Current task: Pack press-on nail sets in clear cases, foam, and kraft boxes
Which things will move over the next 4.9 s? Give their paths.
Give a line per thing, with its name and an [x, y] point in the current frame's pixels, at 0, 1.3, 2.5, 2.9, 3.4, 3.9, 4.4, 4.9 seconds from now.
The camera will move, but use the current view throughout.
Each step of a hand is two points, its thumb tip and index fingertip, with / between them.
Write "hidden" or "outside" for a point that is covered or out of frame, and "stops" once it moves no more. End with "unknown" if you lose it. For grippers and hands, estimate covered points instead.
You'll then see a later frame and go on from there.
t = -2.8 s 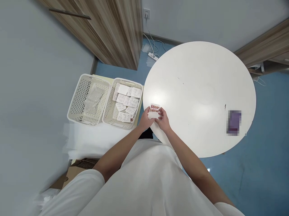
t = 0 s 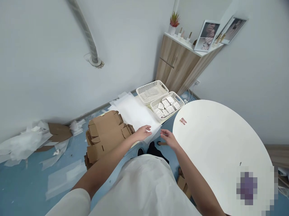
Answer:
clear hinged plastic case: hidden [154, 93] [167, 134] [194, 156] [226, 169] [229, 173] [229, 174] [224, 172]
left hand: [152, 134]/[152, 128] [152, 91]/[151, 91] [163, 137]/[164, 135] [191, 156]/[190, 155] [222, 168]/[217, 160] [228, 173]/[222, 168] [225, 171]/[220, 168] [221, 175]/[216, 163]
right hand: [161, 134]/[161, 130] [153, 95]/[155, 93] [172, 138]/[173, 132] [205, 158]/[203, 152] [231, 180]/[231, 176] [238, 176]/[232, 169] [229, 186]/[233, 175] [225, 184]/[226, 173]

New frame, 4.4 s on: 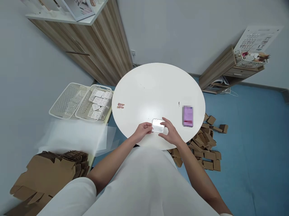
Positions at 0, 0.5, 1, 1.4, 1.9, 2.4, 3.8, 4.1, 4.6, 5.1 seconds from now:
clear hinged plastic case: [158, 126] [157, 126] [157, 128] [160, 127] [161, 126] [158, 124] [158, 116] stops
left hand: [153, 127]/[152, 126] [154, 132]/[152, 123] [156, 136]/[155, 121] [159, 136]/[158, 121] [156, 133]/[155, 127] [154, 134]/[152, 130] [154, 127]/[151, 122] [154, 129]/[151, 124] [121, 150]/[121, 145] [97, 157]/[102, 149]
right hand: [160, 135]/[160, 124] [161, 134]/[159, 126] [160, 136]/[160, 127] [164, 134]/[164, 126] [166, 129]/[165, 123] [166, 128]/[165, 123] [161, 126]/[162, 122] [161, 126]/[163, 122] [154, 140]/[160, 136] [114, 152]/[117, 148]

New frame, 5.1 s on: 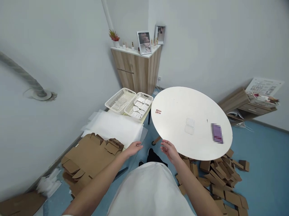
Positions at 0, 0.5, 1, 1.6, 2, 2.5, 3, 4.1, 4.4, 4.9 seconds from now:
white card of red press-on nails: [158, 112] [158, 112] [158, 113] [158, 112] [160, 117] [173, 126] [189, 132] [189, 130] [189, 131] [191, 131]
left hand: [144, 146]/[142, 143] [148, 123]/[147, 121] [155, 114]/[156, 108] [155, 114]/[157, 110] [157, 120]/[159, 112] [169, 129]/[173, 121] [185, 134]/[187, 127] [185, 131]/[183, 127] [185, 129]/[184, 128] [189, 128]/[186, 127]
right hand: [163, 143]/[163, 141] [158, 119]/[159, 118] [159, 116]/[162, 111] [160, 116]/[161, 112] [161, 118]/[165, 113] [173, 131]/[179, 123] [191, 137]/[193, 129] [193, 133]/[193, 129] [193, 132]/[192, 129] [201, 131]/[197, 130]

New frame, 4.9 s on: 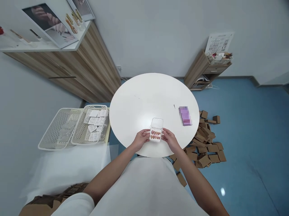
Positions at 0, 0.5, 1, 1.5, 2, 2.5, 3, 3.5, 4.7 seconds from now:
white card of red press-on nails: [155, 136] [154, 141] [154, 138] [155, 134] [160, 132] [161, 130] [154, 132] [131, 130] [117, 119]
clear hinged plastic case: [156, 130] [155, 136] [154, 137] [155, 134] [160, 132] [161, 130] [154, 132] [131, 130] [117, 120]
left hand: [151, 135]/[150, 131] [148, 141]/[149, 136] [148, 138]/[150, 133] [149, 135]/[151, 131] [157, 137]/[156, 134] [158, 135]/[156, 132] [152, 138]/[149, 131] [129, 136]/[126, 129] [117, 125]/[113, 119]
right hand: [164, 132]/[162, 129] [162, 137]/[162, 129] [164, 132]/[160, 131] [161, 138]/[162, 131] [166, 136]/[166, 130] [166, 134]/[167, 128] [159, 136]/[159, 128] [135, 135]/[137, 127] [118, 125]/[122, 117]

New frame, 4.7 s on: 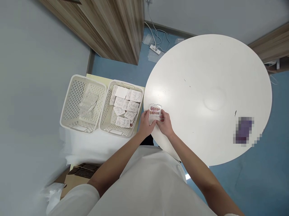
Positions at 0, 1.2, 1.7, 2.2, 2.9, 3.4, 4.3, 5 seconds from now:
thin white foam sheet: hidden hidden hidden hidden [104, 141] [104, 141] [98, 143] [100, 143]
left hand: [155, 121]/[150, 110] [160, 139]/[157, 129] [160, 176]/[157, 163] [136, 199]/[133, 184] [122, 187]/[122, 175] [103, 150]/[107, 145] [103, 148]/[106, 146] [99, 154]/[103, 152]
right hand: [157, 120]/[162, 109] [165, 146]/[164, 135] [168, 170]/[164, 159] [144, 184]/[142, 172] [130, 174]/[127, 165] [111, 148]/[106, 140] [113, 153]/[104, 151] [101, 150]/[102, 137]

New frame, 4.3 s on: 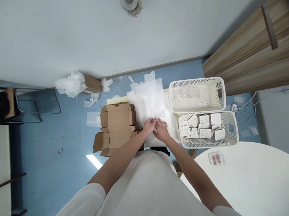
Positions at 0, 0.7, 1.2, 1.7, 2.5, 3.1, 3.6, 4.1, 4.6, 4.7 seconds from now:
thin white foam sheet: [154, 112] [157, 116] [156, 125] [164, 167] outside [214, 206] [215, 205] [215, 203] [211, 194] [211, 194]
left hand: [156, 120]/[156, 121] [151, 121]/[153, 122] [148, 135]/[148, 129] [154, 160]/[154, 148] [222, 211]/[217, 183] [200, 202]/[204, 188] [199, 208]/[208, 202] [197, 211]/[208, 205] [208, 186]/[214, 171] [211, 172]/[215, 158]
right hand: [154, 131]/[152, 122] [157, 122]/[162, 115] [164, 130]/[164, 119] [174, 201]/[167, 186] outside outside outside outside/[213, 215] [218, 211]/[230, 209] [218, 198]/[227, 193]

